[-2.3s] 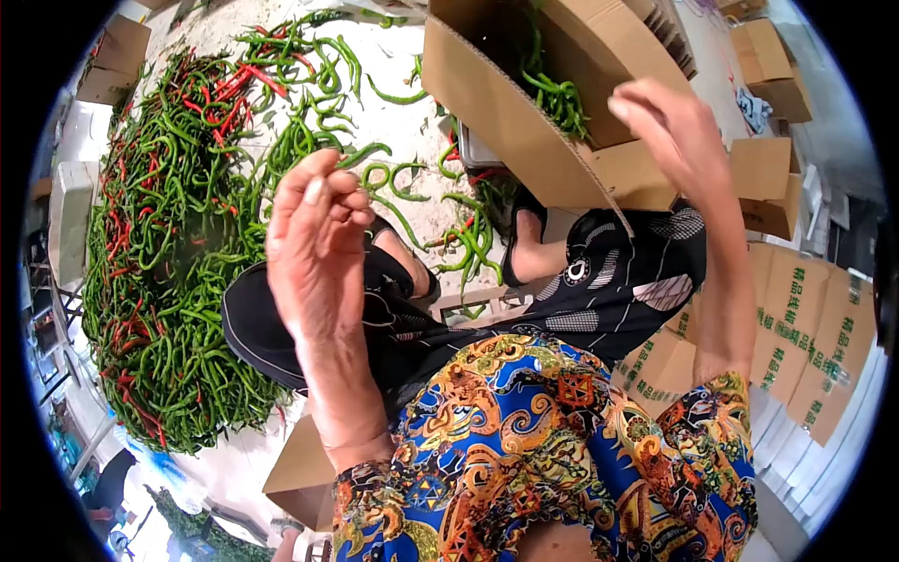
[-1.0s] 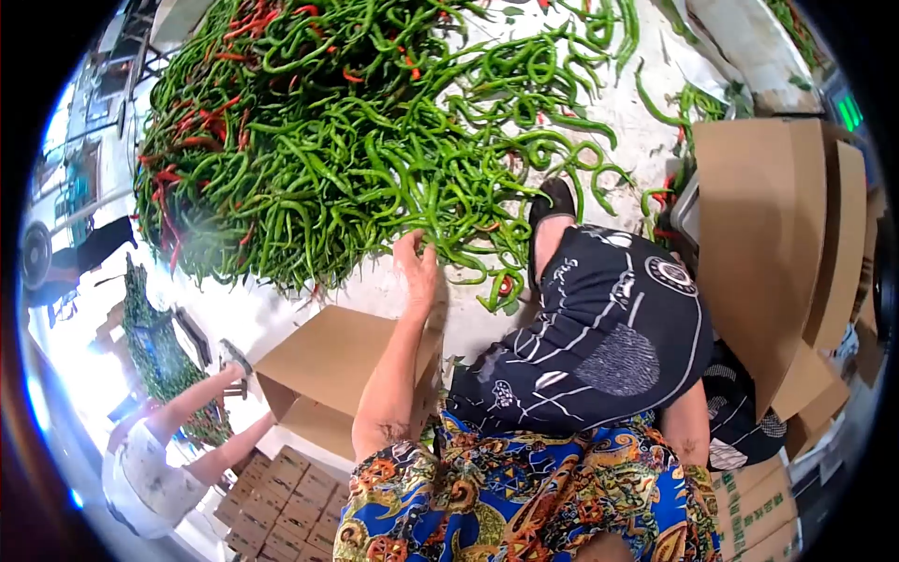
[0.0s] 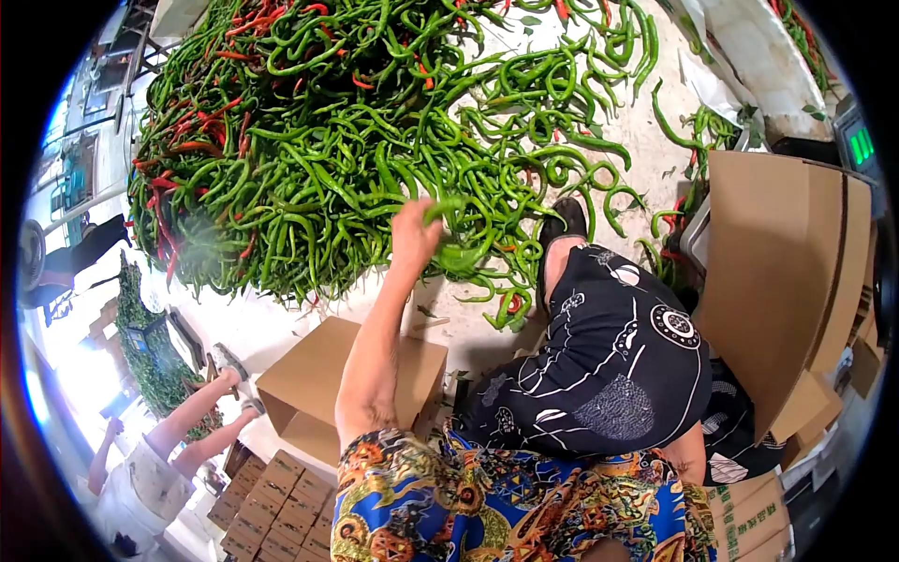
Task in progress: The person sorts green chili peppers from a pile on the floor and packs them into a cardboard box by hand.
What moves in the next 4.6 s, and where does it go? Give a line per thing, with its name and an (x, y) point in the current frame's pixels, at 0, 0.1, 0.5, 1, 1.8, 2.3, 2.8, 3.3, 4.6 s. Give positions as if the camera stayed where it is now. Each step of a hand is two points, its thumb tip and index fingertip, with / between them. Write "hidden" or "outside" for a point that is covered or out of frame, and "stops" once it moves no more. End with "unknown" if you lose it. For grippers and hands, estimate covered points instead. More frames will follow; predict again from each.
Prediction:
bunch of green chili peppers: (457, 225) (470, 243) (486, 195) (479, 191) (466, 126) (546, 51) (763, 310) (697, 236) (716, 274)
left hand: (436, 224)/(433, 205) (456, 256)/(463, 234) (488, 204)/(515, 183) (489, 209)/(512, 196) (457, 123)/(466, 94) (646, 27)/outside (863, 323)/(866, 258) (755, 194)/(768, 179) (762, 276)/(784, 239)
right hand: (618, 289)/(624, 281) (616, 285)/(621, 277) (615, 290)/(623, 285) (606, 291)/(610, 281) (614, 286)/(614, 280) (680, 269)/(669, 254) (795, 399)/(772, 334) (720, 463)/(694, 453) (732, 555)/(729, 551)

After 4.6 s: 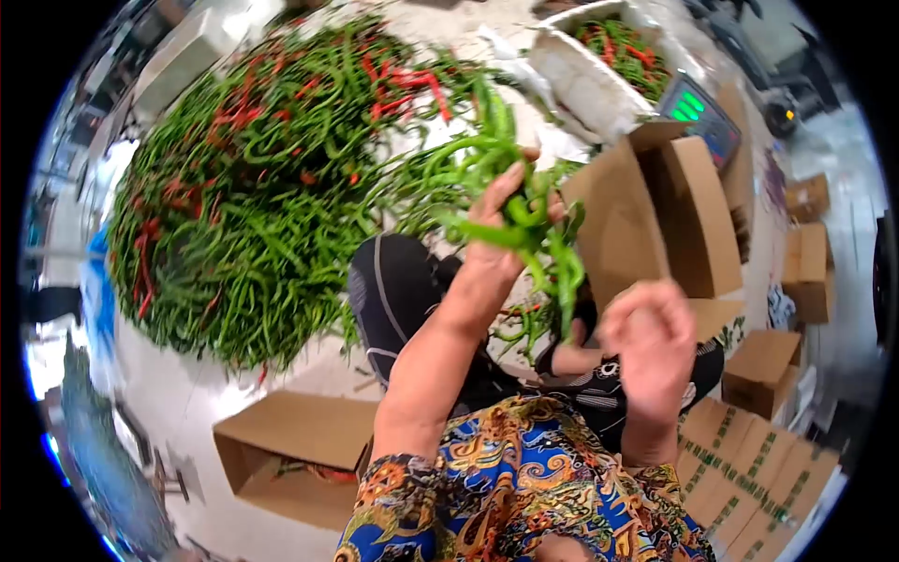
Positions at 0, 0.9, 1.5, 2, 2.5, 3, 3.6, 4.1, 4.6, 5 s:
bunch of green chili peppers: (513, 197) (570, 225) (569, 242) (576, 243) (579, 248) (577, 251) (566, 245) (536, 239) (556, 238) (591, 281)
left hand: (513, 168)/(531, 154) (585, 214)/(602, 185) (597, 226)/(622, 223) (603, 227)/(632, 235) (613, 231)/(629, 235) (606, 231)/(628, 225) (607, 256)/(611, 251) (577, 207)/(593, 203) (589, 212)/(595, 205) (621, 268)/(618, 236)
right hand: (637, 315)/(623, 306) (663, 221)/(653, 212) (634, 267)/(629, 255) (654, 271)/(671, 249) (630, 269)/(624, 252) (671, 258)/(656, 250) (687, 272)/(671, 267) (685, 305)/(670, 300) (624, 286)/(616, 267) (581, 291)/(561, 273)

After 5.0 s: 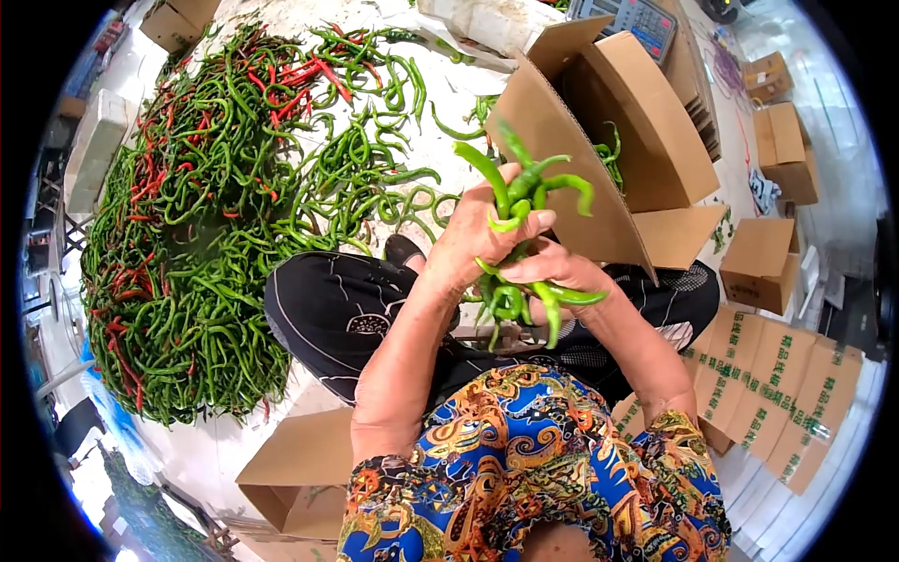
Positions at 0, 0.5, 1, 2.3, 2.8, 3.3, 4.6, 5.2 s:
open cardboard packing box: (604, 145) (604, 145) (604, 145) (604, 145) (604, 145) (604, 145) (587, 213) (579, 213)
bunch of green chili peppers: (523, 239) (550, 244) (576, 236) (568, 244) (648, 222) (646, 131) (606, 166) (600, 164)
left hand: (551, 219)/(543, 176) (559, 229)/(557, 187) (529, 192)/(529, 164) (537, 208)/(537, 195) (500, 164)/(498, 164) (602, 96)/(537, 40) (479, 145)/(483, 144) (476, 142)/(483, 143)
right hand: (509, 258)/(486, 238) (545, 252)/(523, 236) (557, 255)/(536, 234) (577, 237)/(551, 221) (671, 230)/(638, 206) (690, 158)/(705, 145) (726, 192)/(705, 179) (724, 186)/(698, 177)

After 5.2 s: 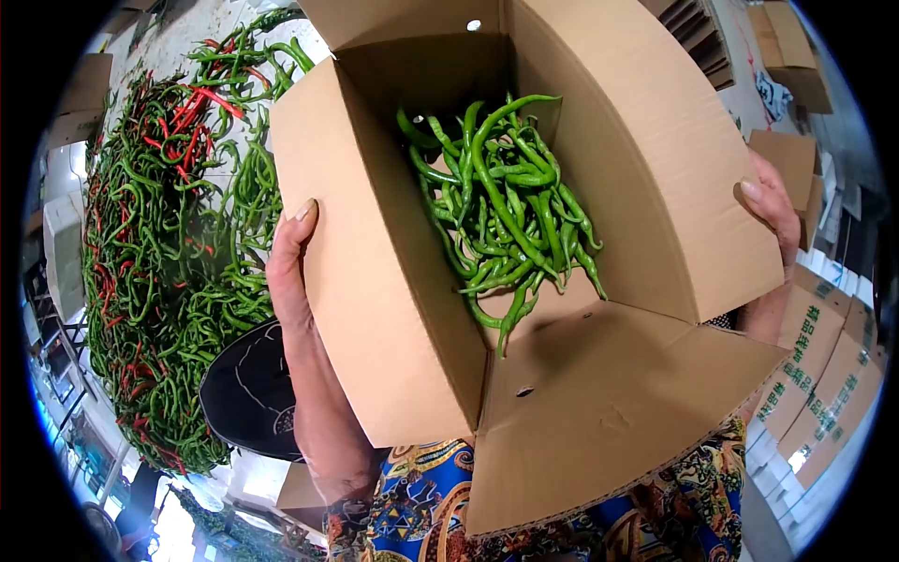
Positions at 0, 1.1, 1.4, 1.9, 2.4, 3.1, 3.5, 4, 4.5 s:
open cardboard packing box: (513, 218) (536, 121) (559, 89) (576, 87) stops
bunch of green chili peppers: (506, 176) (529, 91) (510, 80) hidden hidden hidden hidden hidden hidden
bunch of curly green chili peppers: hidden hidden hidden hidden hidden (312, 330) (321, 306) (379, 224) (382, 238)
left hand: (303, 204)/(324, 187) (452, 187)/(446, 160) (489, 248)/(501, 232) (261, 383)/(256, 373) (385, 359)/(375, 339) (300, 330)/(298, 317) (307, 303)/(317, 292) (288, 305)/(282, 294) (310, 280)/(302, 275)
right hand: (756, 175)/(707, 139) (712, 85)/(708, 75) (641, 40)/(625, 3) (381, 287)/(347, 273) (412, 296)/(405, 278) (393, 302)/(391, 281) (341, 295)/(338, 269) (371, 231)/(376, 214) (365, 258)/(360, 240)

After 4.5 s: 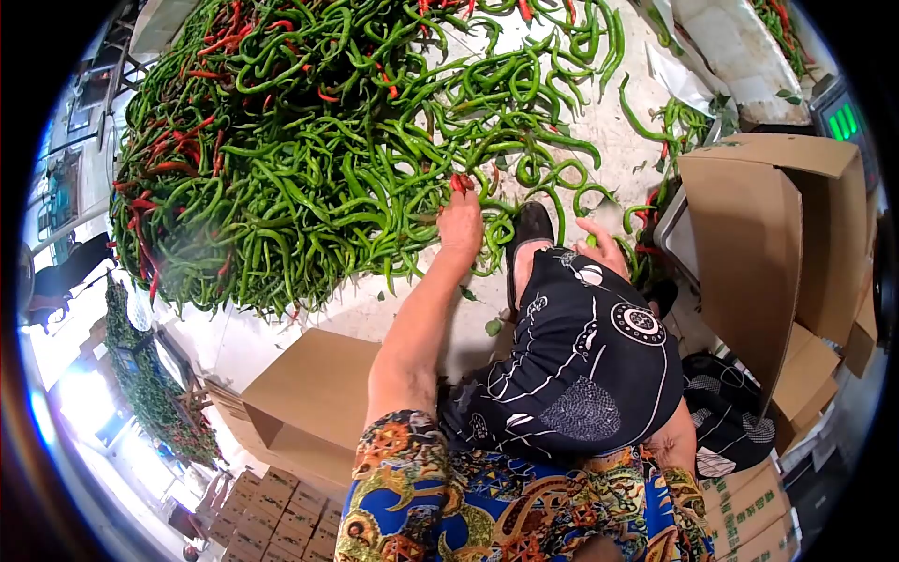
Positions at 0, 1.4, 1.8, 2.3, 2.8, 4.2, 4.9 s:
bunch of curly green chili peppers: (604, 242) (603, 244) (605, 244) (612, 240) (615, 237) (722, 335) (645, 384)
bunch of long green chili peppers: (492, 87) (492, 87) (492, 87) (508, 81) (517, 95) (720, 196) (648, 283)
left hand: (475, 209)/(471, 198) (464, 209)/(467, 212) (457, 228)/(450, 226) (531, 99)/(517, 45) (531, 74)/(522, 57) (812, 228)/(790, 212) (712, 320)/(709, 276)
right hand: (579, 244)/(578, 224) (616, 229)/(613, 219) (616, 233)/(613, 218) (614, 234)/(613, 221) (617, 227)/(615, 214) (723, 346)/(716, 291) (652, 388)/(640, 353)

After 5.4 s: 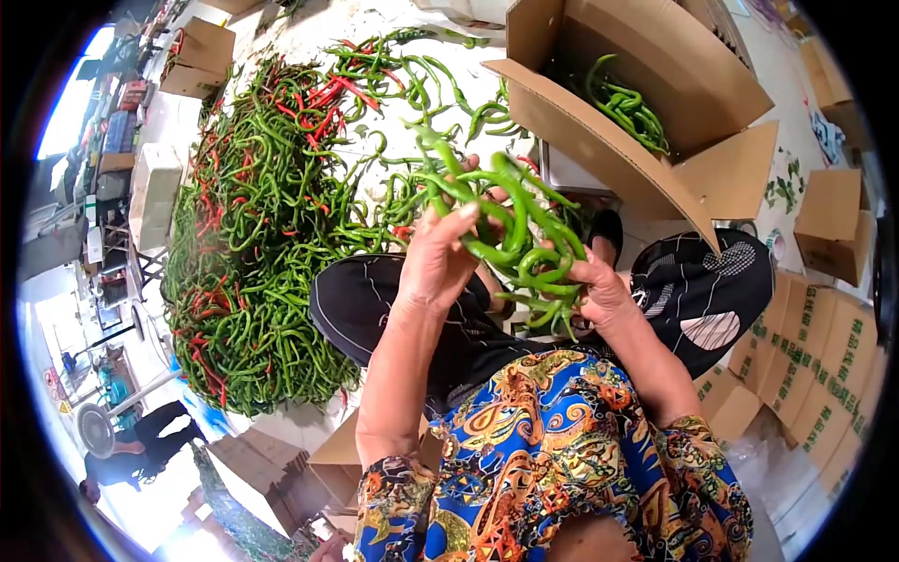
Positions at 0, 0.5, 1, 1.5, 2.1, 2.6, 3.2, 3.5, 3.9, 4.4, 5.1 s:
bunch of curly green chili peppers: (548, 267) (559, 245) (551, 253) (564, 240) (601, 251) (611, 252) (638, 275) (587, 251) (616, 270) (600, 260) (592, 230)
bunch of long green chili peppers: (475, 204) (473, 208) (489, 199) (454, 198) (478, 195) (485, 214) (466, 213) (499, 204) (461, 204) (484, 221) (519, 238)
left hand: (473, 207)/(469, 165) (466, 210)/(468, 176) (501, 208)/(488, 185) (436, 189)/(452, 180) (483, 206)/(492, 185) (449, 193)/(473, 192) (414, 180)/(444, 175) (496, 184)/(505, 189) (394, 182)/(435, 167) (394, 193)/(458, 175) (470, 191)/(517, 195)
right hand: (564, 266)/(542, 240) (576, 254)/(559, 230) (554, 270)/(545, 249) (574, 258)/(562, 237) (626, 262)/(608, 241) (624, 259)/(611, 237) (663, 293)/(645, 271) (597, 276)/(588, 249) (632, 301)/(616, 282) (608, 289)/(597, 268) (579, 271)/(582, 233)

